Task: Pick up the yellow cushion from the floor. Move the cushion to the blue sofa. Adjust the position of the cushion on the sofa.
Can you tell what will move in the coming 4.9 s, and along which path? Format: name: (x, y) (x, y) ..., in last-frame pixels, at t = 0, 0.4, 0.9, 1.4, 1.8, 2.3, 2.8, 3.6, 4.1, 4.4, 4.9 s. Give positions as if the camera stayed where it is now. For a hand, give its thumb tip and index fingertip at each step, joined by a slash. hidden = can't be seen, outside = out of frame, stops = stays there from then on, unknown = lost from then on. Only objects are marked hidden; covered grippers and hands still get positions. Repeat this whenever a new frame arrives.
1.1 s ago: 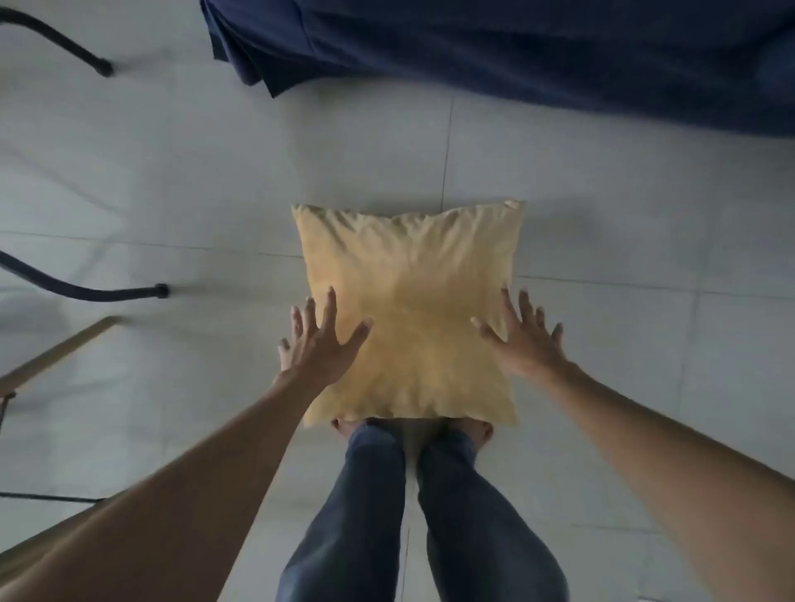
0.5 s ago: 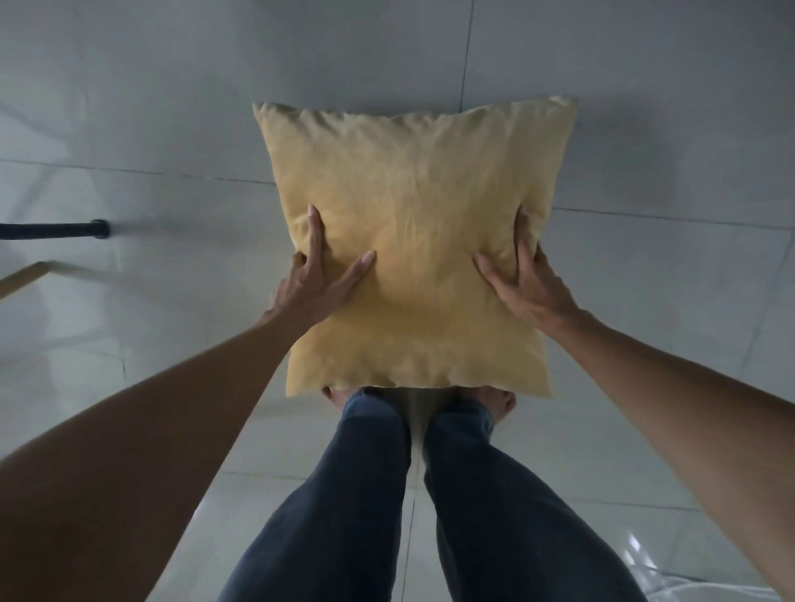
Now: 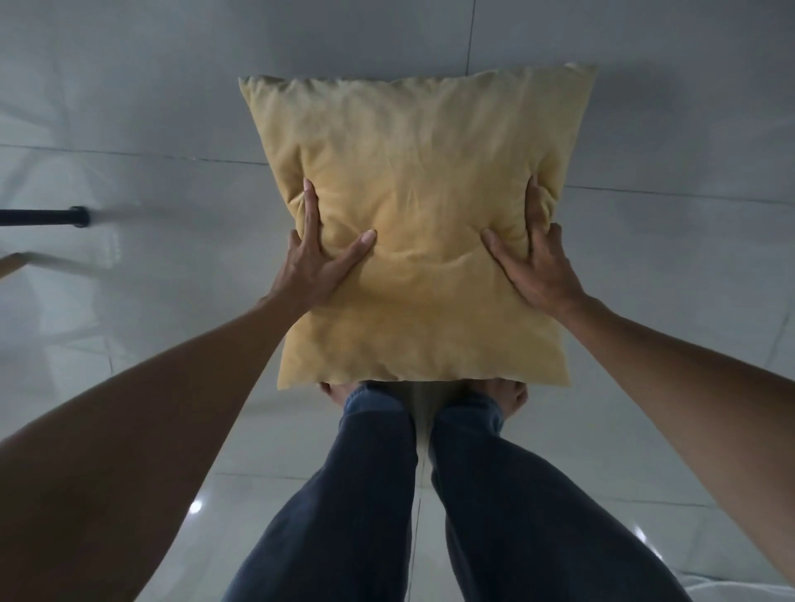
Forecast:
yellow cushion: (420, 230) (425, 255) (462, 286) hidden hidden hidden hidden hidden hidden hidden hidden
left hand: (374, 237)/(307, 181) (372, 223)/(280, 167) unknown
right hand: (481, 232)/(535, 181) (508, 209)/(574, 156) unknown

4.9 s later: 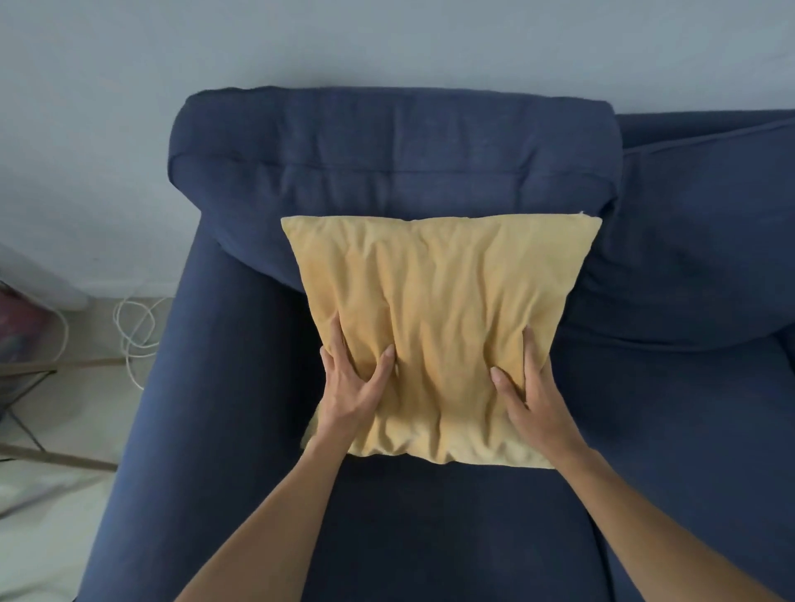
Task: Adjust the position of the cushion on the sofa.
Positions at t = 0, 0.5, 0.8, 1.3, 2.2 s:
left hand: (394, 349)/(333, 307) (357, 331)/(319, 295) (387, 285)/(365, 241) (377, 295)/(363, 251) (407, 412)/(362, 348)
right hand: (492, 367)/(528, 319) (505, 356)/(539, 309) (483, 296)/(506, 253) (499, 288)/(520, 246) (484, 417)/(516, 368)

